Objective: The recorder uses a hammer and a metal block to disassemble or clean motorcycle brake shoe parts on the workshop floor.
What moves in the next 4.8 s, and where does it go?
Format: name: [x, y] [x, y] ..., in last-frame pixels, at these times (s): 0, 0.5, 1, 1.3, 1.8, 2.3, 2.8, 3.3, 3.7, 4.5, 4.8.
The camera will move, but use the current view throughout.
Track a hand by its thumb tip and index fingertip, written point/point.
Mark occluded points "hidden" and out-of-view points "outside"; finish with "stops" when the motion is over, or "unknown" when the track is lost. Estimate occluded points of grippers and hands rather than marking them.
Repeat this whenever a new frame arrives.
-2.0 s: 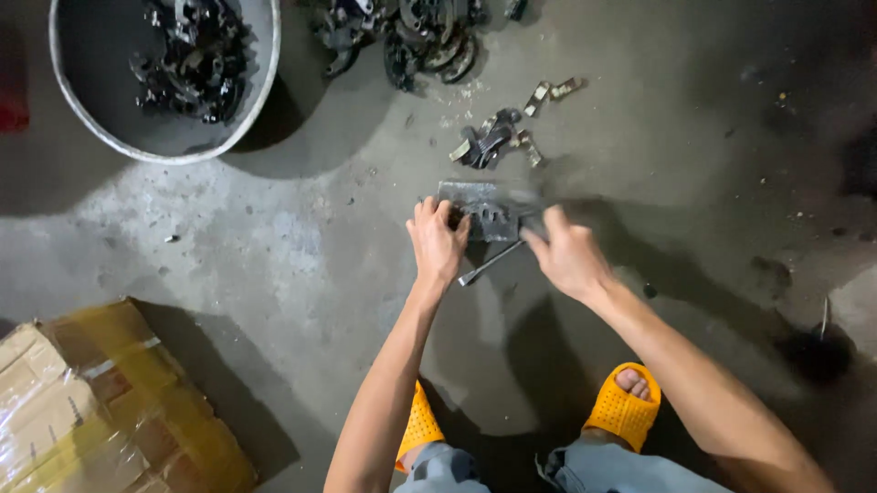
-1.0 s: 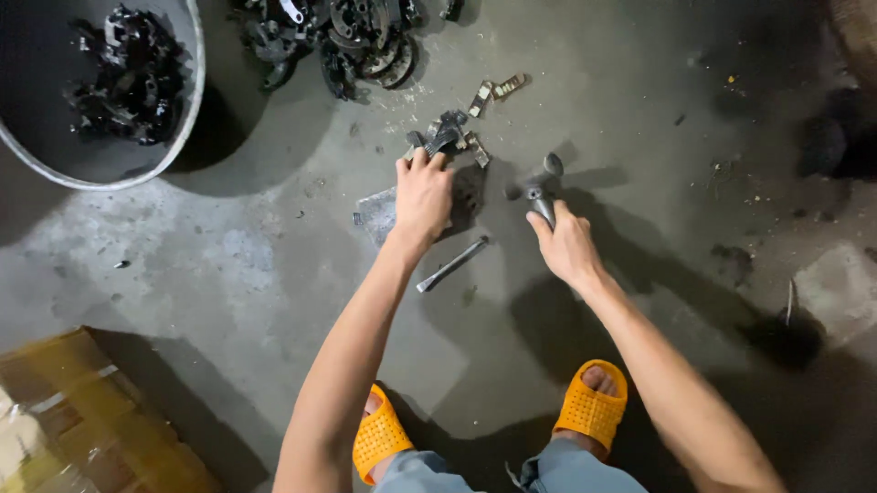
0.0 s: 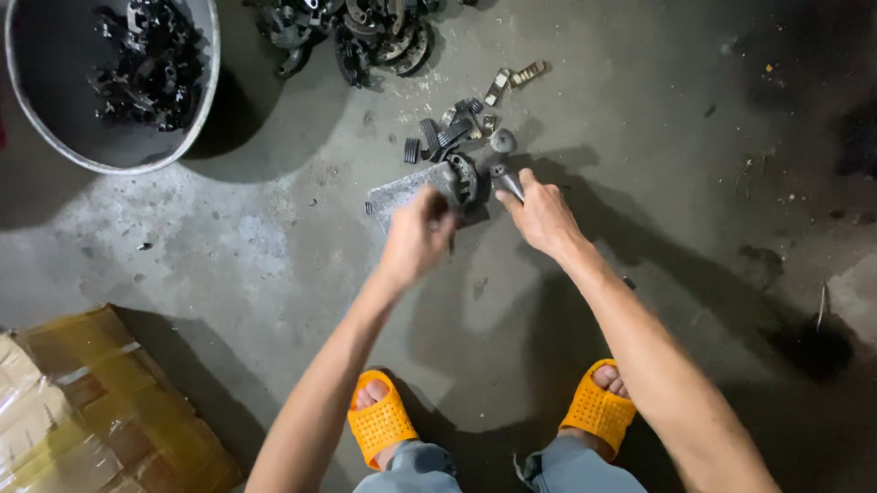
metal hammer: [510, 183] [546, 216] [544, 216] [552, 212] [637, 191] [600, 210] [576, 198] [585, 201] [585, 198] [591, 192] [590, 179]
steel chisel: [438, 212] [479, 146] [494, 153] [507, 166] [496, 149] [502, 165] [506, 186] [484, 138] [499, 145] [501, 144] [506, 149]
left hand: [460, 219]/[454, 206] [485, 157]/[480, 158] [492, 164]/[492, 166] [500, 169]/[502, 174] [485, 165]/[490, 160] [494, 175]/[497, 175] [494, 192]/[496, 190] [482, 149]/[481, 153] [495, 154]/[495, 156] stops
right hand: [503, 196]/[517, 193] [535, 223]/[549, 239] [530, 226]/[544, 240] [544, 219]/[555, 232] [606, 201]/[606, 198] [585, 222]/[585, 239] [559, 210]/[582, 223] [564, 212]/[575, 236] [565, 208]/[575, 233] [572, 200]/[580, 225] [563, 185]/[581, 174]

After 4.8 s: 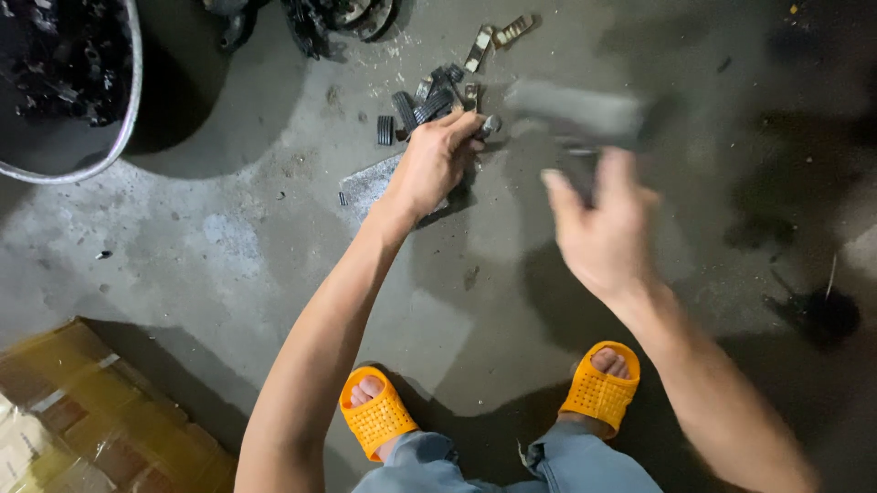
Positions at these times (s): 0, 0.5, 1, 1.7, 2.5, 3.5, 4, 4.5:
metal hammer: [584, 164] [574, 174] [574, 213] [611, 197] [604, 122] [604, 122] [605, 120] [633, 162]
steel chisel: [486, 130] [456, 132] [478, 166] [450, 154] [343, 178] [359, 185] [446, 130] [465, 136]
curved dark brake shoe: [454, 180] [454, 180] [454, 180] [433, 167] [421, 160] [432, 182] [428, 192] [428, 192]
left hand: [470, 143]/[476, 145] [457, 154]/[462, 146] [476, 185]/[472, 176] [465, 176]/[463, 171] [362, 174]/[353, 172] [378, 180]/[372, 180] [451, 140]/[453, 134] [472, 143]/[470, 145]
right hand: [553, 177]/[574, 162] [552, 189]/[565, 211] [556, 221]/[568, 255] [586, 208]/[598, 218] [434, 149]/[452, 139] [457, 167]/[456, 160] [586, 167]/[621, 130] [593, 167]/[599, 166]

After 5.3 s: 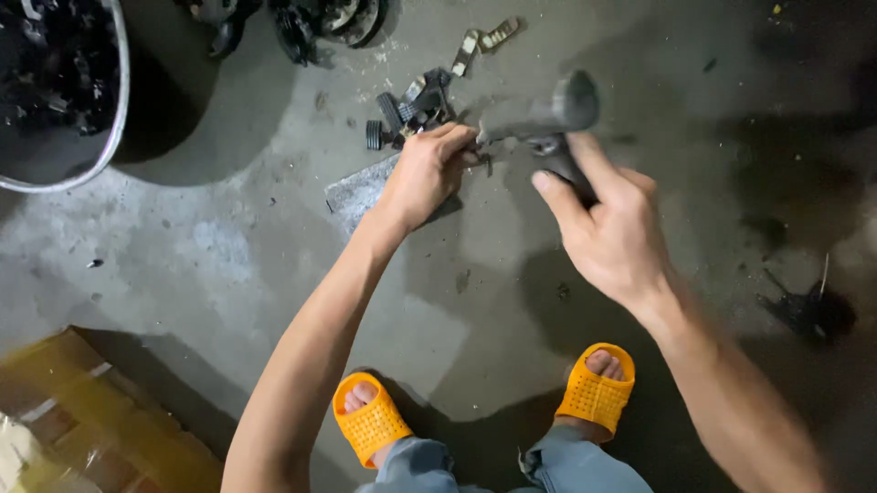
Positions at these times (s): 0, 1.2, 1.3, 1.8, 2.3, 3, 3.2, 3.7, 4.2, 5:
metal hammer: [562, 157] [573, 141] [573, 141] [573, 141] [575, 135] [635, 111] [562, 146] [532, 155] [555, 181] [588, 184]
steel chisel: [474, 144] [348, 145] [336, 151] [336, 191] [444, 137] [478, 133] [483, 139] [464, 142] [460, 148] [480, 152]
curved dark brake shoe: [418, 186] [418, 186] [418, 186] [429, 174] [437, 180] stops
left hand: [478, 151]/[479, 148] [370, 151]/[362, 155] [359, 162]/[350, 171] [351, 189]/[346, 193] [449, 150]/[446, 143] [465, 149]/[477, 132] [466, 154]/[479, 139] [463, 152]/[467, 147] [462, 158]/[461, 160] [471, 164]/[480, 158]
right hand: [552, 172]/[549, 132] [497, 163]/[505, 149] [451, 168]/[460, 166] [446, 173]/[453, 161] [568, 170]/[595, 140] [603, 147]/[614, 101] [556, 156]/[567, 142] [526, 171]/[534, 137] [543, 194]/[541, 188] [582, 196]/[576, 210]

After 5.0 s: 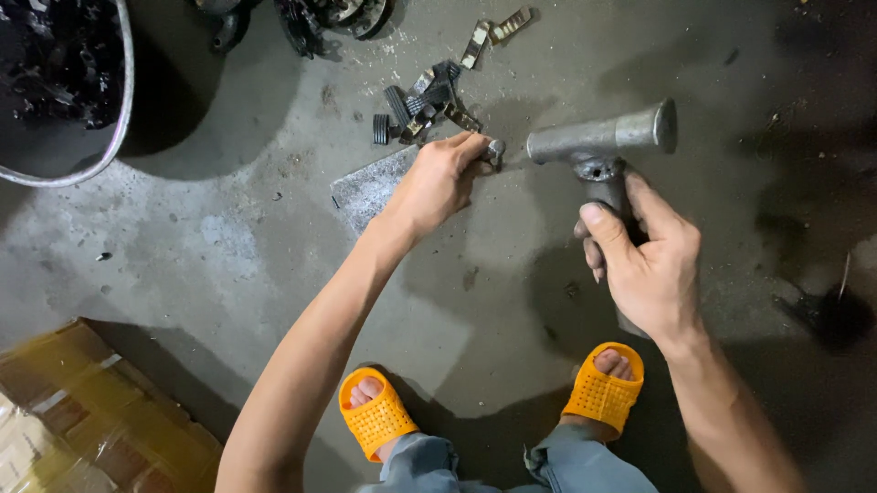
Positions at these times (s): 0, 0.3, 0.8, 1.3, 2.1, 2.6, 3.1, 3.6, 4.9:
metal hammer: [603, 186] [636, 185] [632, 192] [566, 196] [559, 193] [559, 189] [563, 166] [552, 172] [552, 104]
steel chisel: [491, 151] [503, 151] [498, 157] [487, 164] [448, 122] [461, 123] [457, 128] [458, 123] [473, 127]
left hand: [480, 163]/[490, 158] [490, 170]/[497, 156] [482, 173]/[494, 158] [485, 170]/[492, 171] [450, 135]/[450, 134] [461, 136]/[467, 134] [460, 135]/[465, 129] [459, 133]/[466, 128] [465, 146]/[467, 135]
right hand: [597, 198]/[591, 212] [613, 211]/[616, 181] [602, 217]/[608, 188] [554, 208]/[562, 183] [549, 211]/[553, 192] [547, 206]/[550, 200] [546, 186]/[552, 181] [538, 189]/[542, 192] [555, 132]/[546, 81]

